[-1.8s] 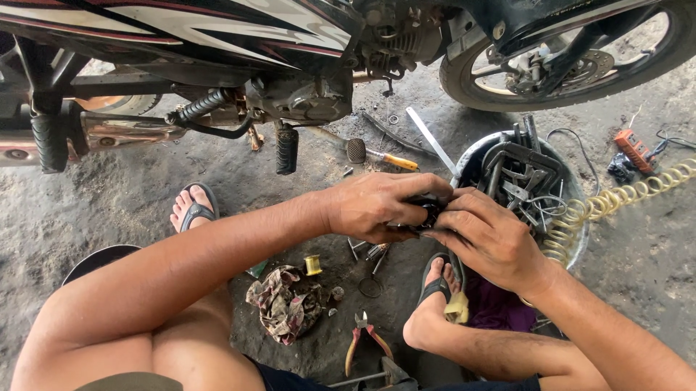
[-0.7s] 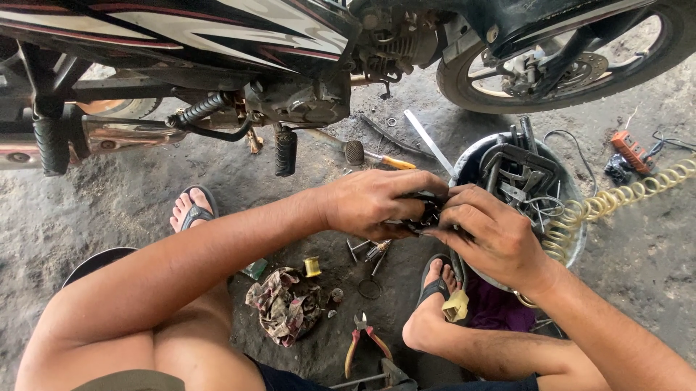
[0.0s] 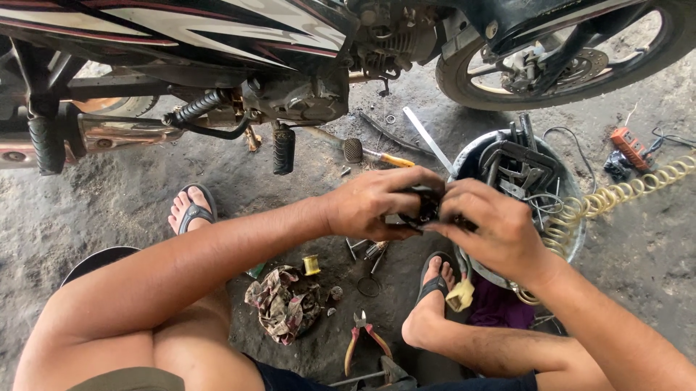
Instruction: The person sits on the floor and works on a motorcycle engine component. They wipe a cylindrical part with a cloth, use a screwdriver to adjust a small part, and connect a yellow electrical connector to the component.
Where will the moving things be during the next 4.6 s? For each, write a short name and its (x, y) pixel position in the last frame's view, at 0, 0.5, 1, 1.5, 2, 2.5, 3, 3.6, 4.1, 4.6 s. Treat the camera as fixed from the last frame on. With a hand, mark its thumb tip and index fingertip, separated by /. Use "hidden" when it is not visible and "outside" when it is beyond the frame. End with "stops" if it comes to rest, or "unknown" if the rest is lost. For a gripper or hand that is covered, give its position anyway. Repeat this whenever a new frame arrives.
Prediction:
metal starter motor housing with cable and yellow connector: (427, 207) (427, 199) (433, 206) (436, 212) (448, 219) (458, 230) (461, 230) (467, 230) (467, 231) (467, 238)
left hand: (420, 228)/(410, 216) (429, 227)/(419, 205) (444, 230)/(424, 216) (444, 237)/(427, 221) (443, 252)/(432, 237) (445, 258)/(440, 245) (451, 258)/(447, 243) (452, 256)/(446, 242) (451, 257)/(447, 244) (447, 266)/(446, 257)
right hand: (434, 221)/(443, 213) (457, 228)/(453, 199) (447, 228)/(440, 207) (434, 233)/(442, 213) (453, 247)/(455, 229) (462, 260)/(471, 237) (466, 258)/(477, 233) (467, 259)/(479, 233) (468, 258)/(480, 233) (465, 264)/(475, 238)

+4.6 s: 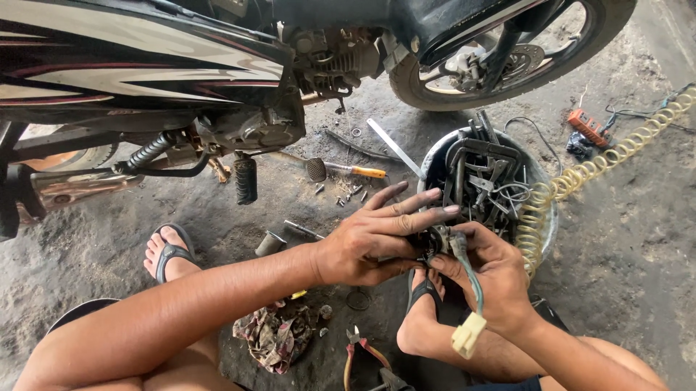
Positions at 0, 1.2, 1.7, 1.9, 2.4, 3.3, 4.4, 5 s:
left hand: (414, 270)/(413, 261) (415, 271)/(409, 263) (419, 267)/(418, 254) (420, 267)/(412, 255) (418, 266)/(414, 255) (418, 264)/(415, 254) (417, 256)/(417, 237) (399, 236)/(407, 216)
right hand: (436, 265)/(443, 238) (438, 263)/(440, 236) (440, 259)/(440, 229) (441, 259)/(440, 230) (441, 259)/(439, 234) (442, 257)/(441, 232) (442, 250)/(439, 232) (442, 250)/(434, 227)

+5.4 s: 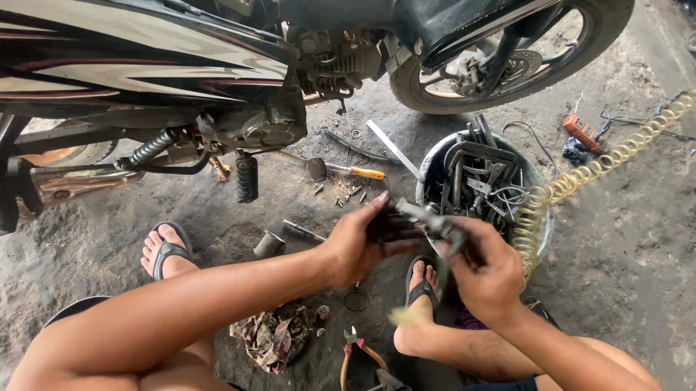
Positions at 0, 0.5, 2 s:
metal starter motor housing with cable and yellow connector: (422, 222) (392, 215) (384, 255)
left hand: (387, 194)/(403, 206) (369, 178)/(387, 184) (370, 291)/(406, 249)
right hand: (438, 247)/(447, 223) (411, 219)/(407, 212) (419, 277)/(404, 264)

